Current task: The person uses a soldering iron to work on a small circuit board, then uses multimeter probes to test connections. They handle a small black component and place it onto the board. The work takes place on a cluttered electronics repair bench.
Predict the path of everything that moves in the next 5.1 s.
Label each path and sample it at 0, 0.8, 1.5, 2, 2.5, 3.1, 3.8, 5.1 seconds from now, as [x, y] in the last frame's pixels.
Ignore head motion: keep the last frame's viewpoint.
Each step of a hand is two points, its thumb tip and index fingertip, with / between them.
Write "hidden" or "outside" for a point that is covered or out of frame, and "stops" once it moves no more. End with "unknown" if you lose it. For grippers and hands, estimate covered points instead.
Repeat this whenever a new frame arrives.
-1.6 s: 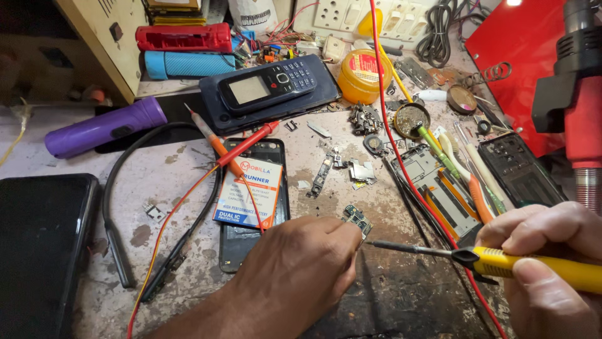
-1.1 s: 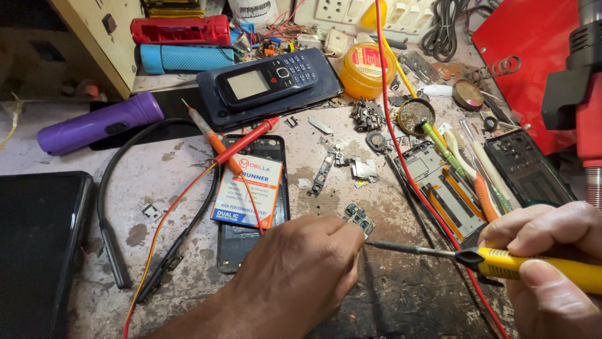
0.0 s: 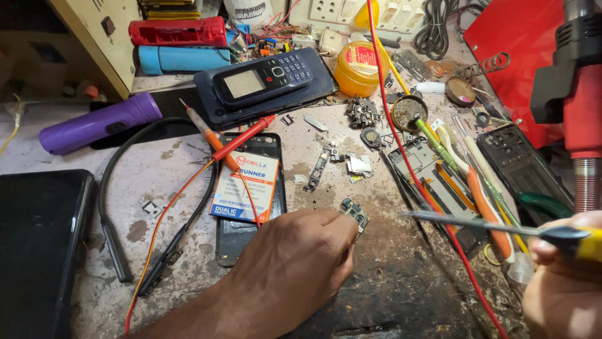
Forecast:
yellow soldering iron: [553, 238] [488, 241] [481, 240] [479, 252] [487, 253] [480, 251] [483, 251] [486, 247]
right hand: [587, 253]/[574, 244] [550, 244]/[535, 240] [539, 246]/[528, 240] [538, 254]/[526, 249] [547, 256]/[534, 242] [538, 261]/[532, 251] [547, 254]/[529, 246] [548, 236]/[534, 232]

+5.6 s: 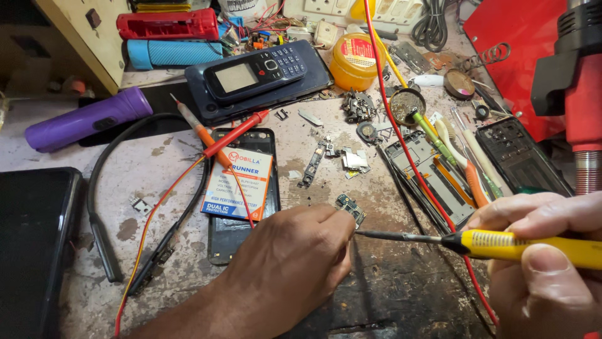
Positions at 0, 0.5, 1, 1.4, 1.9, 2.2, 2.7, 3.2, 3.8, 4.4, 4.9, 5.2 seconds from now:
yellow soldering iron: [481, 244] [484, 243] [480, 243] [475, 256] [480, 248] stops
left hand: [344, 249]/[329, 248] [348, 252]/[333, 246] [346, 253]/[332, 247] [346, 251]/[331, 247] [347, 249]/[332, 248] [345, 247]/[330, 248] [348, 244]/[334, 242] [348, 245]/[337, 244] [349, 243]/[337, 244] [339, 253]/[327, 250] [334, 261]/[322, 258] [336, 261]/[323, 256]
right hand: [541, 254]/[527, 246] [546, 250]/[527, 243] [541, 248]/[529, 241] [500, 256]/[504, 226] [538, 248]/[528, 239] [538, 255]/[529, 247] [552, 263]/[539, 255] [508, 189]/[491, 193] [544, 246]/[532, 239] [544, 245]/[531, 238] [547, 244]/[531, 243] [539, 246]/[528, 241]

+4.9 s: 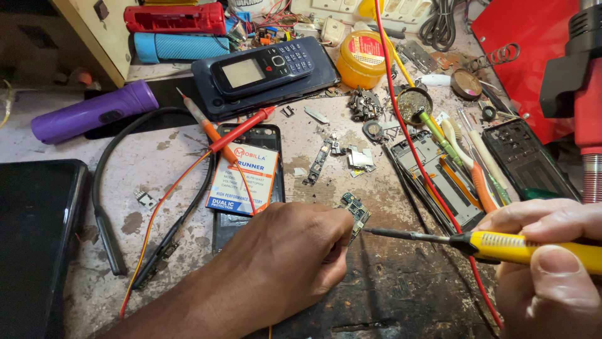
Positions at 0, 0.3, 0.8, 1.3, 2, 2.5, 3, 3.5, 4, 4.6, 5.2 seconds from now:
left hand: [338, 258]/[327, 255] [340, 258]/[328, 253] [339, 260]/[327, 254] [341, 260]/[329, 252] [340, 260]/[328, 254] [339, 260]/[327, 254] [341, 257]/[329, 253] [341, 255]/[330, 251] [339, 251]/[332, 251] [346, 245]/[333, 243] [348, 242]/[333, 244]
right hand: [554, 246]/[537, 244] [546, 247]/[534, 242] [552, 240]/[533, 238] [550, 247]/[533, 241] [552, 244]/[535, 238] [549, 254]/[534, 245] [551, 253]/[530, 247] [543, 254]/[526, 245] [540, 250]/[525, 241] [549, 254]/[529, 247] [547, 249]/[532, 238]

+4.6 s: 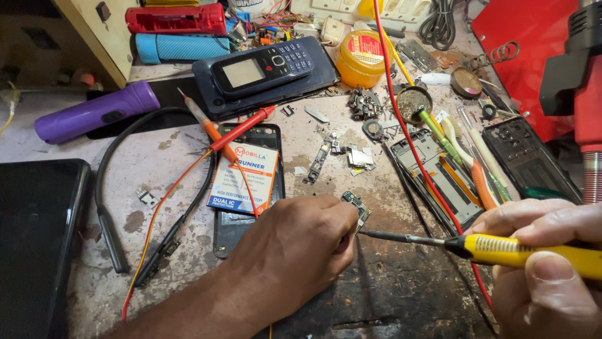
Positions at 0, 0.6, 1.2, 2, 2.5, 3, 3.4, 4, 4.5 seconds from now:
right hand: [548, 251]/[529, 245] [547, 247]/[532, 236] [539, 252]/[525, 243] [541, 265]/[527, 248] [547, 265]/[531, 252] [539, 259]/[523, 243] [513, 260]/[507, 233] [535, 261]/[526, 240] [542, 261]/[531, 251]

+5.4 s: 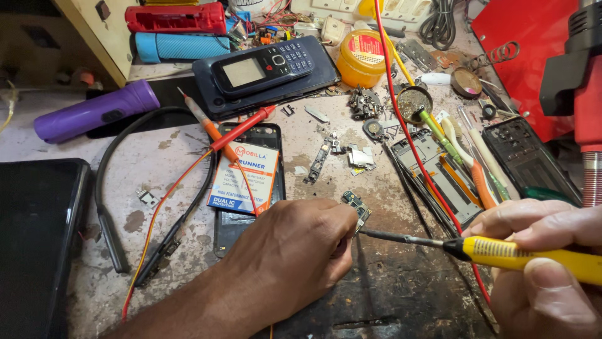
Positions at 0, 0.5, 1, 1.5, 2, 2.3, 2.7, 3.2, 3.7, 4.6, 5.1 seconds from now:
yellow soldering iron: [483, 250] [484, 250] [487, 248] [486, 249] [523, 248] [434, 292] [391, 309] [403, 306] [409, 314] [518, 273] [508, 251]
small green circuit board: [356, 208] [356, 209] [357, 209] [357, 209] [360, 228] [360, 228] [360, 228] [360, 228] [358, 228] stops
left hand: [343, 247]/[330, 246] [346, 247]/[332, 246] [346, 248]/[332, 247] [346, 248]/[332, 247] [346, 242]/[335, 237] [350, 230]/[339, 223] [319, 202]/[334, 148] [341, 194]/[339, 147] [354, 262]/[339, 211] [343, 258]/[346, 215] [340, 255]/[346, 214]
right hand: [542, 253]/[531, 242] [542, 252]/[531, 246] [553, 251]/[535, 240] [547, 257]/[531, 246] outside/[577, 263] [542, 293]/[516, 284] [487, 323]/[468, 313] [472, 329]/[453, 311] [477, 334]/[455, 308] [568, 287]/[531, 266] [567, 259]/[530, 261]

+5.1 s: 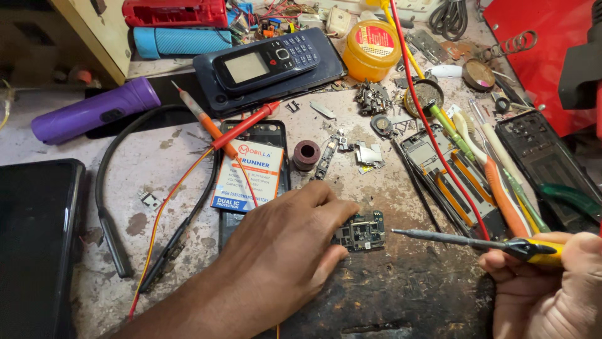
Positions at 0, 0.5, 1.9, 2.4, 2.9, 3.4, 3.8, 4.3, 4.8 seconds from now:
yellow soldering iron: [519, 249] [492, 255] [499, 252] [502, 253] stops
left hand: [345, 257]/[352, 213] [342, 257]/[349, 217] [343, 252]/[353, 214] [341, 250]/[355, 213] stops
right hand: [582, 258]/[542, 259] [539, 250]/[522, 260] [550, 244]/[532, 250] [554, 247]/[542, 248] [556, 245]/[527, 244] [552, 251]/[528, 253] [552, 251]/[521, 254] [555, 254]/[529, 257] [552, 256]/[527, 257]

